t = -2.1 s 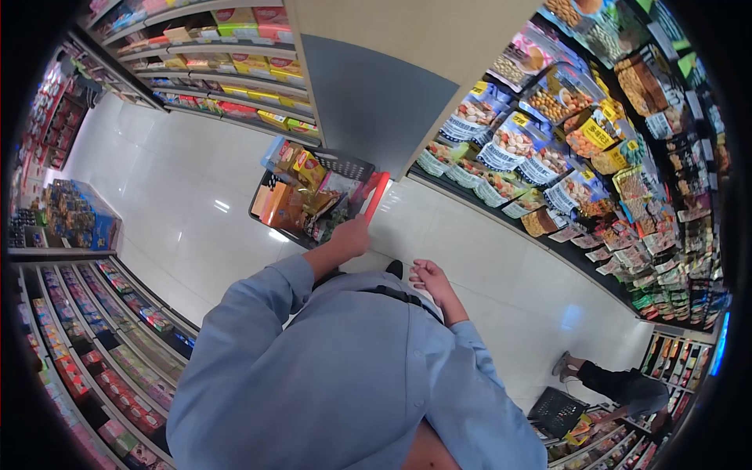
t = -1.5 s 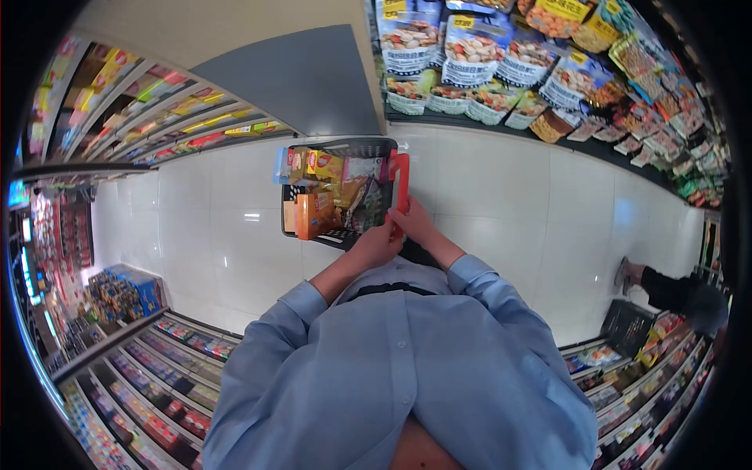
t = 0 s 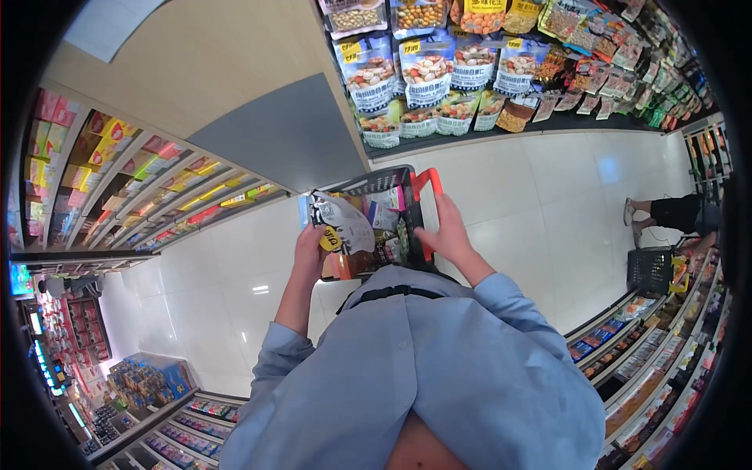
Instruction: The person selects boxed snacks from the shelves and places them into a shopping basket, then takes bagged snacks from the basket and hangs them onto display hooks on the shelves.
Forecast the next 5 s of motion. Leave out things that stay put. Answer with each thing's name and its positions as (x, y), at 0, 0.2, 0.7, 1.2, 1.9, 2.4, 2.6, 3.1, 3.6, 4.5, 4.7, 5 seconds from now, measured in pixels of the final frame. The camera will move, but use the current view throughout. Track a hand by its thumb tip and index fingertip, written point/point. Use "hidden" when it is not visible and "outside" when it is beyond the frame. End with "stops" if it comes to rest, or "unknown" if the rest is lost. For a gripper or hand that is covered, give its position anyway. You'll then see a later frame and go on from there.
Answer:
black shopping basket with red handle: (376, 223) (470, 248) (470, 248) (470, 248) (431, 242) (463, 222) (483, 217) (556, 204) (572, 200) (623, 152) stops
brown and white sunflower seed bag: (341, 226) (362, 207) (416, 189) (392, 162) (380, 173) (404, 203) (430, 197) (541, 161) (567, 145) (563, 127) (519, 112) (486, 89)
left hand: (322, 227)/(330, 222) (343, 207)/(355, 202) (372, 222)/(375, 205) (370, 206)/(380, 190) (376, 237)/(375, 220) (390, 257)/(397, 239) (417, 249)/(418, 232) (539, 206)/(539, 191) (567, 188)/(566, 177) (538, 161)/(532, 155) (489, 156)/(489, 152) (437, 90)/(422, 69)
right hand: (421, 230)/(438, 195) (388, 244)/(390, 199) (463, 169)/(440, 167) (458, 163)/(452, 152) (437, 188)/(437, 191) (479, 184)/(480, 183) (499, 181)/(498, 180) (555, 173)/(552, 173) (590, 167)/(590, 165) (591, 109)/(575, 100) (548, 90)/(535, 85) (514, 76)/(499, 74)

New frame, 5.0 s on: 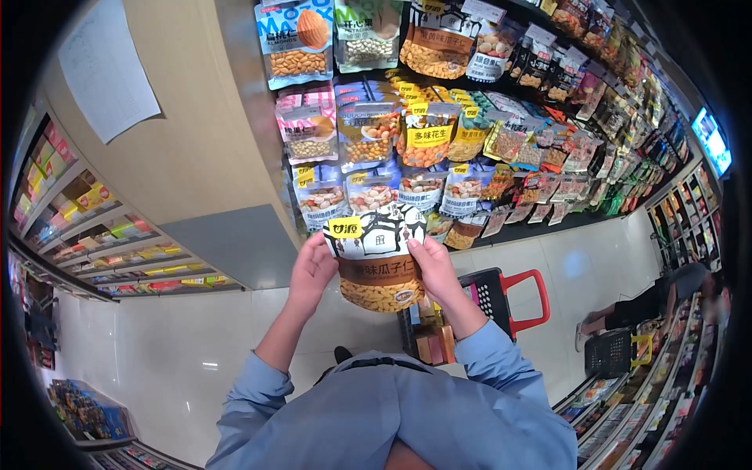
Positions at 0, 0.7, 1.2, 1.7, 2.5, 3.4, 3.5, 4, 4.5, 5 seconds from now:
brown and white sunflower seed bag: (378, 260) (394, 199) (445, 86) (450, 60) (453, 59) (438, 59) stops
left hand: (336, 262)/(331, 236) (395, 156)/(390, 153) (463, 35)/(457, 34) (470, 16)/(469, 10) (473, 17)/(473, 11) (459, 65)/(466, 40) (450, 99)/(460, 74) (260, 378)/(255, 372) (331, 336)/(330, 330) (327, 373)/(322, 370)
right hand: (412, 242)/(400, 239) (430, 181)/(419, 177) (484, 53)/(474, 53) (489, 33)/(480, 32) (488, 31)/(481, 30) (491, 49)/(501, 39) (492, 76)/(493, 70) (449, 376)/(454, 382) (433, 325)/(441, 330) (482, 360)/(485, 364)

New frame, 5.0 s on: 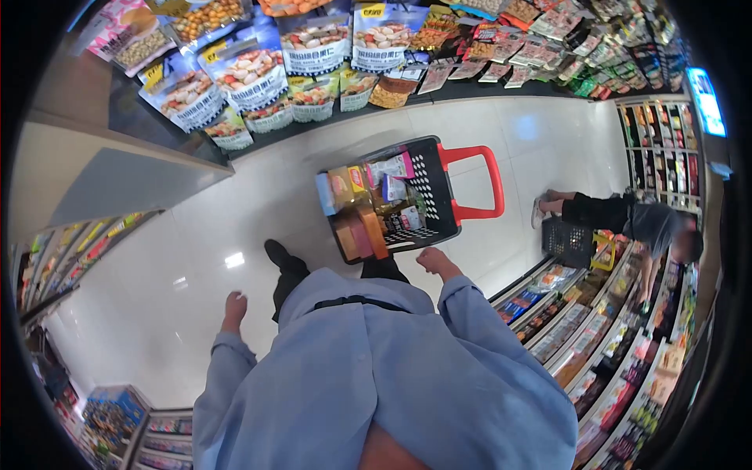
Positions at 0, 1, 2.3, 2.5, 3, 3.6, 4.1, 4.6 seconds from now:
green pistachio bag: hidden (422, 197) (419, 338) (419, 347) (430, 292) (272, 292) (198, 275) (117, 88)
left hand: (243, 295)/(239, 292) (375, 327)/(366, 322) (411, 397)/(408, 377) (404, 401)/(406, 381) (417, 328)/(420, 309) (188, 305)/(222, 291) (128, 286)/(147, 274) unknown
right hand: (416, 261)/(422, 264) (430, 202)/(432, 204) (468, 379)/(450, 355) (465, 376)/(445, 357) (490, 282)/(472, 276) (265, 279)/(265, 268) (174, 264)/(171, 255) (118, 3)/(119, 3)

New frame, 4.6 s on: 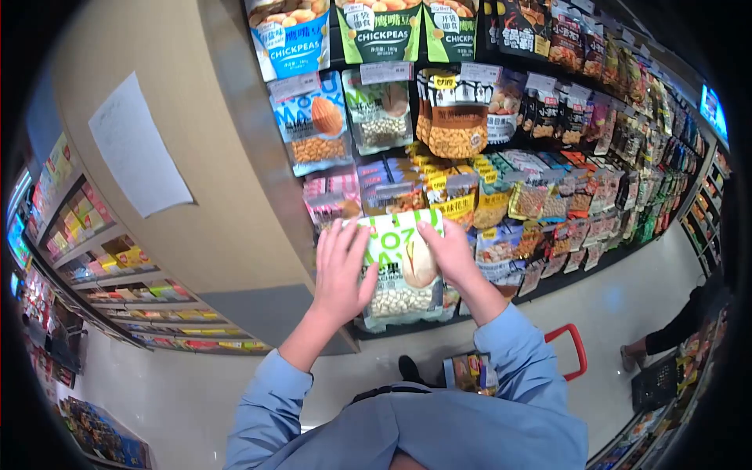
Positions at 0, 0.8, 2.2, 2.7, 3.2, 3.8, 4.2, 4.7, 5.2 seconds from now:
green pistachio bag: (397, 266) (391, 125) (383, 122) stops
black and white peanut bag: (508, 398) (508, 398) (508, 398) (508, 398) (506, 398) (503, 398) (501, 404) (508, 391) (486, 393)
left hand: (372, 266)/(365, 228) (400, 115)/(389, 86) (399, 235)/(402, 215) outside (384, 421)/(384, 416) outside (466, 430)/(462, 427) (480, 425)/(473, 417) (488, 415)/(483, 400)
right hand: (419, 226)/(413, 223) (406, 86)/(400, 87) (413, 236)/(406, 237) (502, 426)/(505, 431) (478, 396)/(481, 397) (513, 396)/(517, 391) (513, 391)/(515, 388) (517, 384)/(515, 383) (493, 375)/(486, 376)

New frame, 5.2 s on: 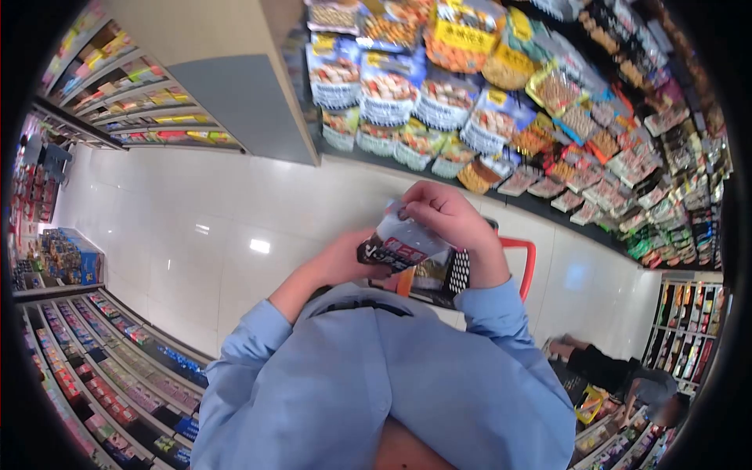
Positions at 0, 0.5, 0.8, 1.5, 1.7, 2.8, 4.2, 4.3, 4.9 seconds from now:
black shopping basket with red handle: (441, 273) (441, 273) (441, 273) (441, 273) (441, 273) (441, 273) (440, 258) stops
black and white peanut bag: (402, 242) (259, 184) (259, 172) (452, 26) (571, 33) (636, 50) hidden hidden hidden
left hand: (386, 268)/(391, 244) (265, 213)/(273, 202) (269, 212)/(279, 192) (392, 67)/(407, 41) (409, 49)/(418, 40) (490, 37)/(498, 33) (273, 206)/(272, 199) (272, 212)/(273, 209) (234, 281)/(232, 277)
right hand: (411, 210)/(402, 206) (265, 190)/(272, 166) (270, 154)/(278, 136) (474, 11)/(471, 6) (590, 20)/(587, 17) (654, 40)/(651, 36) (524, 307)/(530, 317) (508, 300)/(524, 309) (519, 290)/(530, 292)

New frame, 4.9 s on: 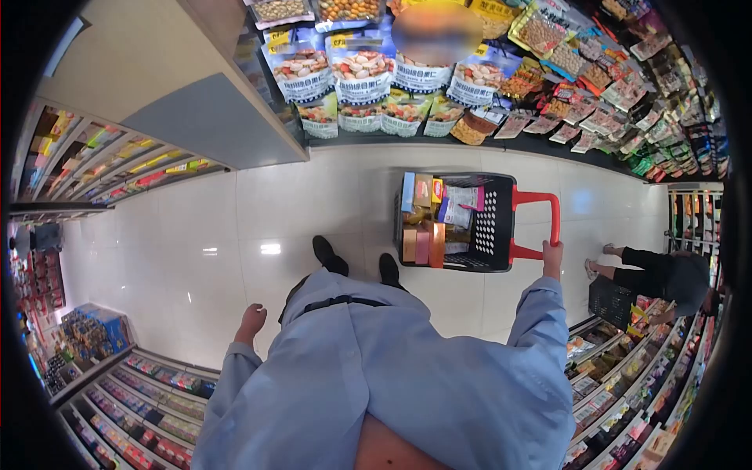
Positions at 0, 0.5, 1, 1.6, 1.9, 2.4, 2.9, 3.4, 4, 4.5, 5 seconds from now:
black shopping basket with red handle: (456, 222) (436, 220) (403, 213) (355, 208) (335, 210) (309, 217) (301, 211) (302, 199) stops
purple peanut bag: (455, 213) (455, 213) (455, 213) (455, 213) (455, 213) (455, 213) (455, 213) (313, 200) (313, 221) (298, 209) (323, 247)
left hand: (265, 309)/(261, 305) (364, 279)/(360, 270) (338, 309)/(330, 300) (291, 310)/(287, 304) (266, 307)/(264, 302) (281, 285)/(281, 280) (294, 239)/(293, 236) (303, 208)/(295, 206) (311, 219)/(308, 222) (288, 214)/(291, 222) (278, 246)/(276, 237)
right hand: (544, 240)/(555, 239) (531, 245)/(539, 241) (488, 247)/(497, 241) (437, 232)/(447, 225) (412, 230)/(421, 222) (374, 232)/(383, 223) (353, 192)/(359, 181) (357, 189)/(360, 181) (354, 190)/(356, 184) (324, 222)/(323, 174) (329, 243)/(320, 245)

